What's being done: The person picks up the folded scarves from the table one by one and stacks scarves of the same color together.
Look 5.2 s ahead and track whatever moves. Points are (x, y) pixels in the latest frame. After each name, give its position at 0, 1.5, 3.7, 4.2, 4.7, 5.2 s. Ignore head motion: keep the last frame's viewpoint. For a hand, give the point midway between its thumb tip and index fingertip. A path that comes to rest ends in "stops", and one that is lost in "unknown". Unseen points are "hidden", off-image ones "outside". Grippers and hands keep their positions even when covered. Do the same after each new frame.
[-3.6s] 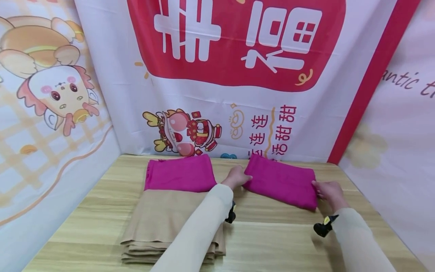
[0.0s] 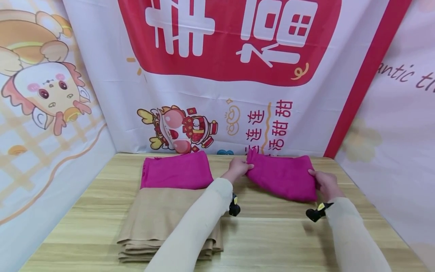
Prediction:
folded magenta scarf: (282, 176) (290, 172) (295, 195) (294, 200) (294, 207) (294, 211)
left hand: (249, 167) (254, 163) (256, 192) (255, 198) (256, 205) (256, 209)
right hand: (305, 173) (311, 162) (319, 181) (318, 185) (318, 192) (317, 195)

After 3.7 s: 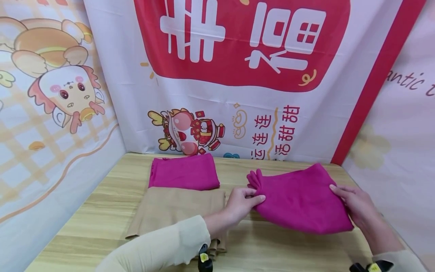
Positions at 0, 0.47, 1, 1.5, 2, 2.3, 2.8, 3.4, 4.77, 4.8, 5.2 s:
folded magenta scarf: (300, 199) (300, 204) (300, 212) (299, 215) (297, 218) (297, 220) (296, 222) (295, 224) stops
left hand: (261, 195) (261, 200) (261, 208) (261, 212) (260, 215) (260, 216) (258, 220) (257, 224) (255, 231) stops
right hand: (325, 186) (324, 191) (324, 197) (323, 201) (322, 203) (320, 205) (321, 209) (321, 213) (323, 217) stops

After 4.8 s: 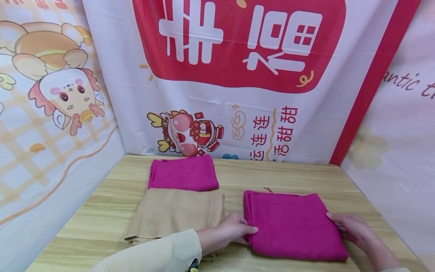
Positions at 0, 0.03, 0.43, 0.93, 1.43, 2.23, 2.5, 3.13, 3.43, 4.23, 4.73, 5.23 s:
left hand: (254, 231) (253, 231) (251, 230) (248, 227) (243, 215) (220, 181) (201, 167) (166, 160) (154, 161) (149, 174) stops
right hand: (322, 217) (322, 217) (325, 216) (328, 215) (334, 204) (301, 177) (286, 171) (244, 167) (231, 167) (216, 176) (212, 178) (211, 179)

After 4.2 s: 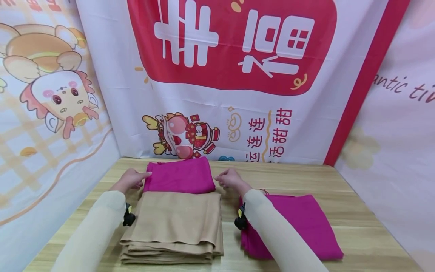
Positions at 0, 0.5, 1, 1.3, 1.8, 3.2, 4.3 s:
left hand: (145, 177) (143, 178) (146, 179) (147, 180) (150, 181) (151, 182) (151, 170)
right hand: (213, 178) (208, 180) (208, 181) (208, 182) (206, 183) (203, 181) (201, 171)

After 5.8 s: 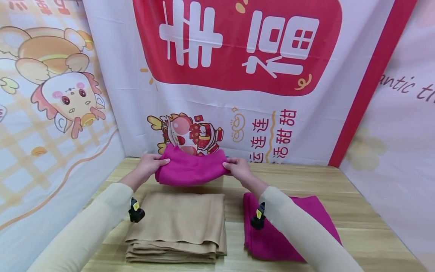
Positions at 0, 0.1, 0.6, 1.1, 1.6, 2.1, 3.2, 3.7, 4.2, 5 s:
folded magenta scarf: (192, 167) (194, 167) (204, 168) (214, 171) (226, 174) (237, 176) (262, 184) (274, 187) (286, 194) hidden
left hand: (166, 159) (168, 159) (177, 160) (185, 160) (195, 163) (205, 166) (229, 174) (239, 178) (249, 183) unknown
right hand: (220, 162) (222, 162) (233, 164) (243, 166) (255, 169) (268, 172) (296, 179) (310, 185) (322, 190) unknown

